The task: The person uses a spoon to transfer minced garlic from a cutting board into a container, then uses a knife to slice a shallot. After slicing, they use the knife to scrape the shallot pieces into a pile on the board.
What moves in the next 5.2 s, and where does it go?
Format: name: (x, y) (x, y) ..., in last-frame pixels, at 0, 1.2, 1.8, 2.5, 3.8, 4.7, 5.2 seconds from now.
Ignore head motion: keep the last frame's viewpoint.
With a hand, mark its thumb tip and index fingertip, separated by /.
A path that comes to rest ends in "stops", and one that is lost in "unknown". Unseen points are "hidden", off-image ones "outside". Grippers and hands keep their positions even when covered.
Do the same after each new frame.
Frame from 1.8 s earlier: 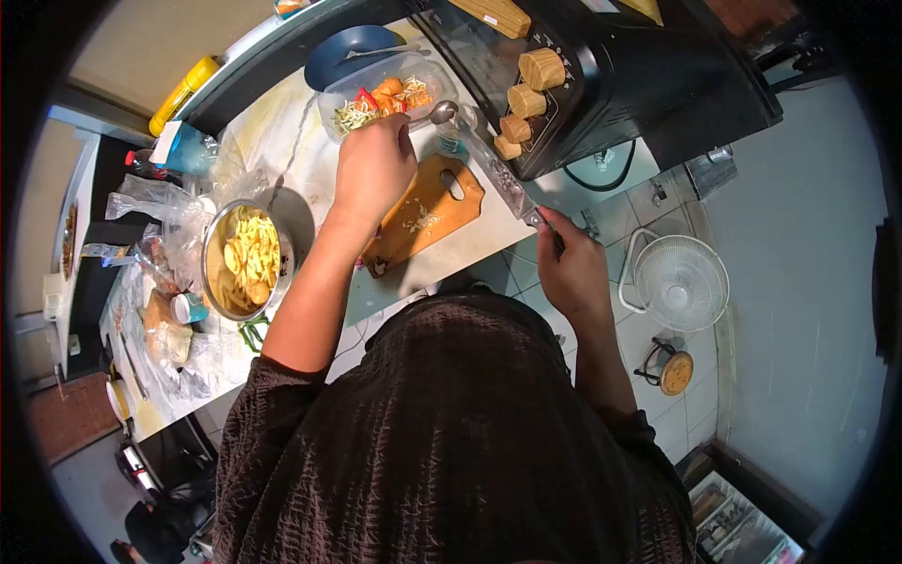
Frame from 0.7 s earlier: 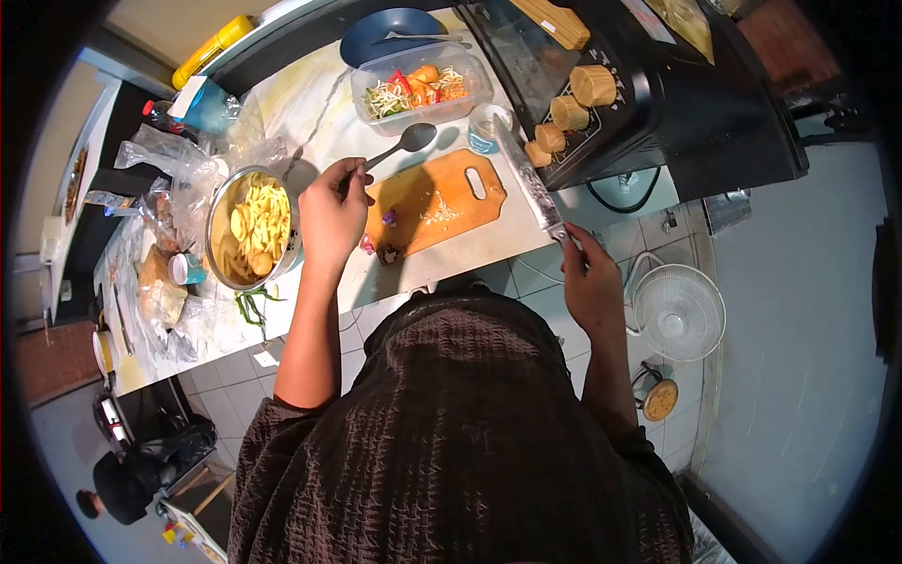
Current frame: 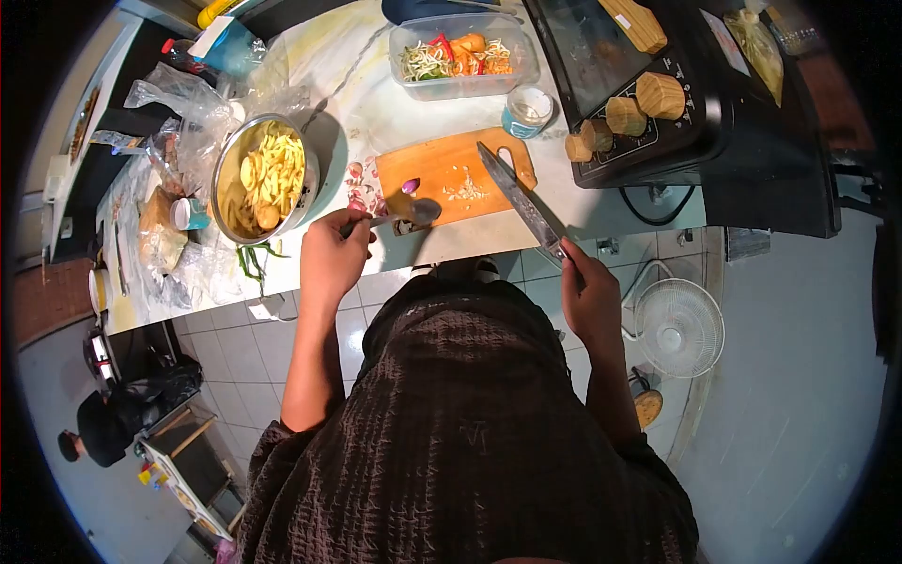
metal spoon: (400, 216) (434, 209) (428, 182) (496, 96) (508, 88) (504, 93) (505, 98)
kitchen knife: (533, 216) (517, 234) (529, 219) (569, 199) stops
minced garlic: (464, 190) (466, 190) (464, 164) (521, 96) hidden hidden hidden
left hand: (366, 219)/(366, 215) (396, 221)/(406, 217) (386, 198)/(394, 192) (464, 89)/(467, 81) (489, 88)/(492, 80) (482, 92)/(487, 85) (484, 97)/(488, 88)
right hand: (566, 259)/(564, 239) (547, 293)/(547, 263) (558, 280)/(562, 253) (590, 258)/(595, 227) (599, 246)/(600, 221) stops

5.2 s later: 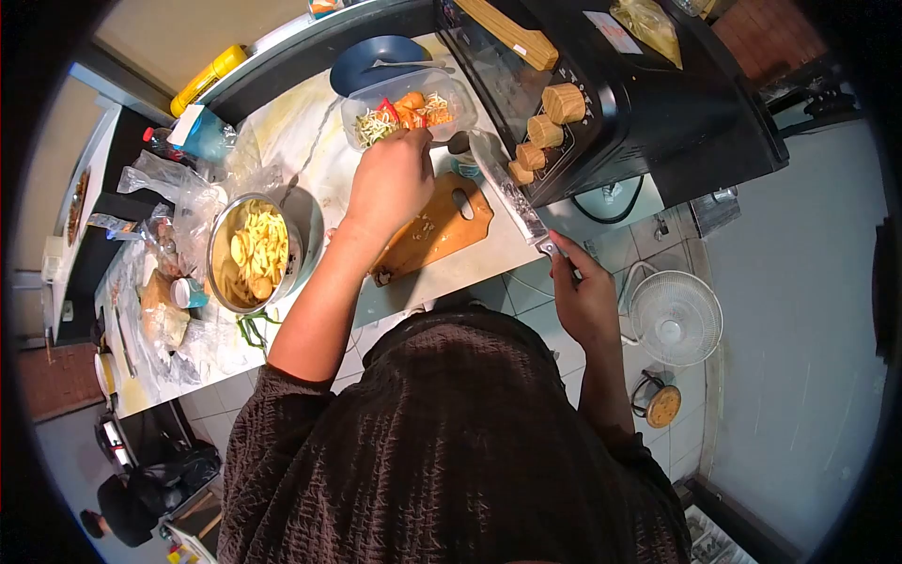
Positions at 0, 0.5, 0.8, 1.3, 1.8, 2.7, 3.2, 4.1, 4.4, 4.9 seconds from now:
metal spoon: (441, 144) (436, 145) (437, 146) (429, 143) (425, 140) (427, 144) (374, 252) (357, 275) stops
kitchen knife: (519, 210) (518, 217) (516, 218) (526, 207) (517, 212) (523, 203) (488, 245) (489, 245) (488, 244) (484, 250)
left hand: (423, 147)/(426, 139) (417, 150)/(419, 142) (418, 151)/(422, 144) (408, 149)/(412, 139) (403, 148)/(405, 138) (406, 161)/(406, 150) (340, 256)/(341, 252) (332, 287)/(331, 285) stops
right hand: (556, 254)/(552, 233) (554, 259)/(550, 235) (551, 260)/(548, 235) (560, 254)/(557, 234) (550, 254)/(548, 230) (549, 250)/(549, 229) (524, 273)/(521, 255) stops

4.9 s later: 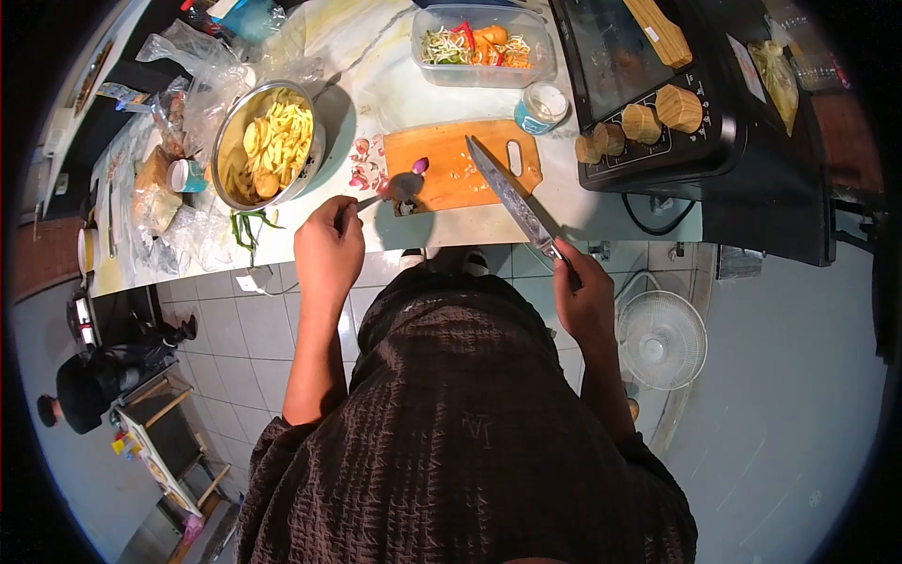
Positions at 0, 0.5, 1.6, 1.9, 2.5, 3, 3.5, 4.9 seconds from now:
metal spoon: (383, 195) (380, 186) (412, 170) (417, 161) (413, 177) (417, 192) (425, 183) (506, 88)
kitchen knife: (524, 216) (516, 215) (530, 212) (551, 202) (534, 200) (534, 202) (529, 219) (588, 189)
peeled purple shallot: (420, 165) (426, 160) (447, 154) (449, 146) (426, 159) stops
left hand: (352, 206)/(353, 201) (350, 198)/(351, 191) (382, 184)/(384, 174) (387, 174)/(390, 163) (372, 184)/(376, 181) (379, 193)/(383, 193) (386, 178)/(392, 177) (469, 63)/(471, 72)
right hand: (560, 259)/(558, 239) (554, 257)/(552, 235) (573, 254)/(569, 231) (587, 256)/(588, 234) (567, 246)/(567, 225) (576, 254)/(572, 232) (573, 260)/(572, 239) (614, 253)/(620, 230)

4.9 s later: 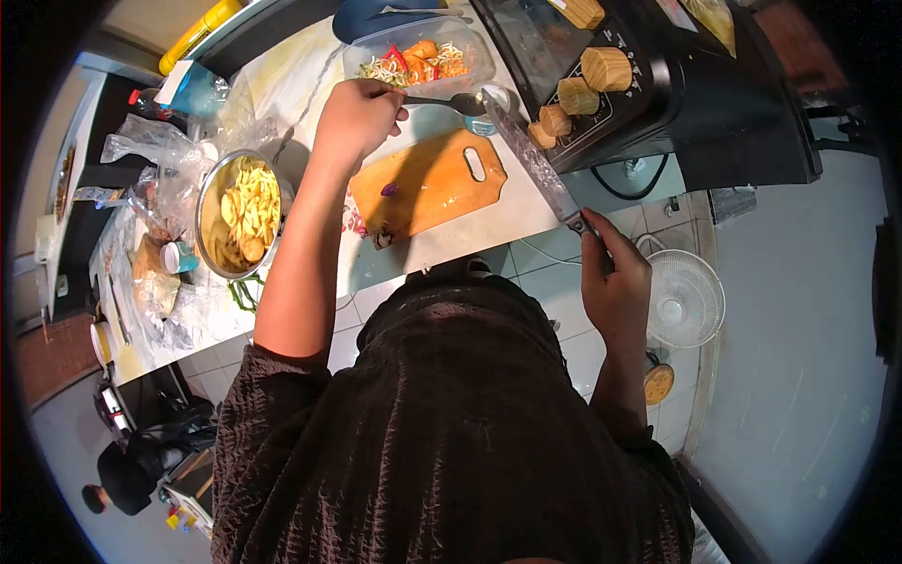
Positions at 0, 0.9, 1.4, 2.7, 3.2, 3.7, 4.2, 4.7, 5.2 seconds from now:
metal spoon: (440, 102) (445, 80) (456, 85) (396, 204) (402, 226) (390, 231) (406, 233) (412, 223) (414, 221)
kitchen knife: (544, 176) (551, 161) (556, 166) (505, 245) (491, 250) (497, 247) (500, 246) (510, 240) (508, 234)
left hand: (396, 90)/(403, 96) (409, 70)/(413, 71) (428, 82)/(432, 75) (362, 225)/(363, 216) (368, 238)/(371, 239) (352, 237)/(355, 236) (368, 238)/(373, 238) (375, 232)/(379, 232) (377, 232)/(382, 230)
right hand: (587, 232)/(587, 208) (590, 209)/(587, 187) (594, 214)/(593, 191) (541, 295)/(539, 274) (521, 300)/(521, 276) (530, 296)/(528, 276) (537, 292)/(534, 270) (562, 277)/(554, 257) (563, 278)/(551, 257)

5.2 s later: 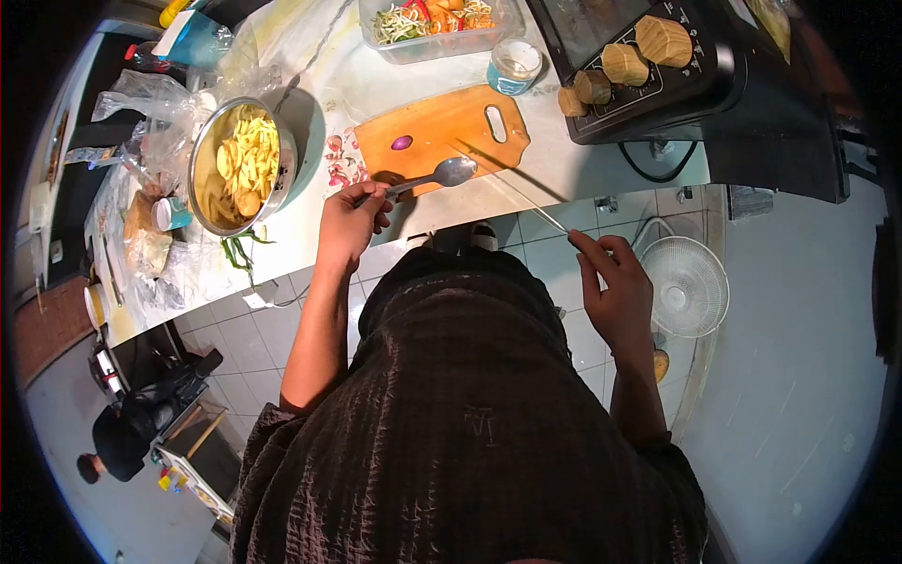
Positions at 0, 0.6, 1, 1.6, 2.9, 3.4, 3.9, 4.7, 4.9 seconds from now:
metal spoon: (426, 179) (415, 184) (418, 172) (422, 171) (487, 44) (482, 36) (415, 115) (429, 147) (430, 151)
kitchen knife: (530, 202) (529, 198) (522, 193) (532, 196) (569, 147) (574, 147) (545, 185) (515, 197) (511, 198)
left hand: (384, 188)/(390, 187) (374, 190)/(380, 188) (374, 174)/(379, 174) (375, 183)/(383, 179) (452, 38)/(457, 34) (446, 35)/(448, 32) (376, 115)/(378, 109) (391, 155)/(393, 153) (391, 157)/(396, 157)
right hand: (584, 256)/(575, 232) (575, 250)/(572, 224) (579, 239)/(576, 217) (580, 244)/(577, 221) (599, 209)/(604, 185) (605, 205)/(611, 182) (583, 243)/(584, 222) (541, 257)/(545, 233) (541, 259)/(543, 233)

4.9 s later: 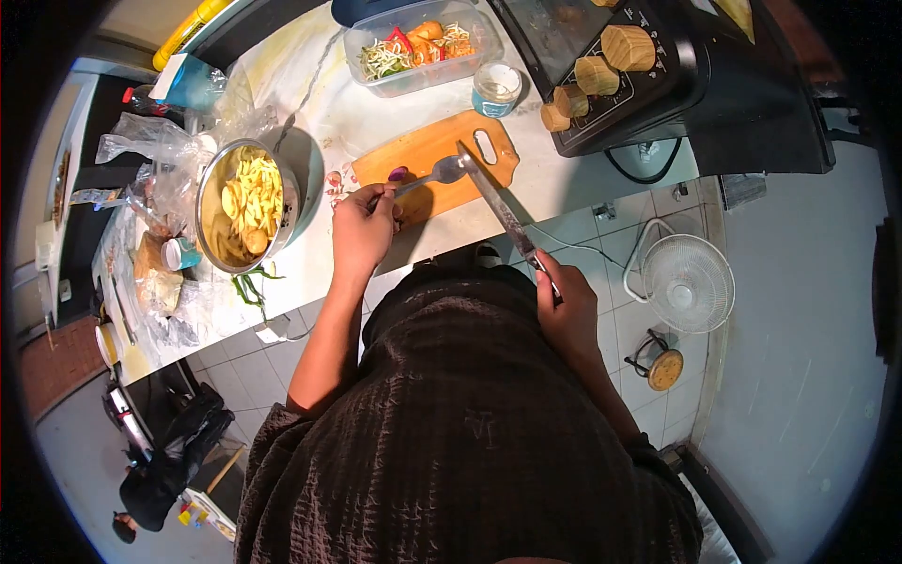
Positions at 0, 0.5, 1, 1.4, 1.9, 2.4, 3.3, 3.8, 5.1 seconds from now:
metal spoon: (424, 179) (419, 182) (417, 176) (418, 173) (412, 173) (406, 175) (413, 180) (421, 192) (430, 175)
kitchen knife: (506, 217) (515, 203) (520, 201) (531, 186) (536, 194) (533, 200) (537, 185) (529, 172) (539, 187)
left hand: (388, 188)/(393, 188) (381, 189)/(389, 191) (381, 183)/(387, 183) (381, 183)/(388, 182) (370, 183)/(378, 182) (366, 188)/(373, 186) (375, 190)/(380, 189) (381, 197)/(388, 197) (391, 179)/(399, 180)
right hand: (540, 273)/(539, 247) (550, 264)/(550, 239) (561, 258)/(556, 233) (567, 240)/(566, 217) (577, 235)/(573, 214) (579, 240)/(574, 220) (578, 231)/(574, 210) (576, 210)/(568, 191) (592, 220)/(584, 202)

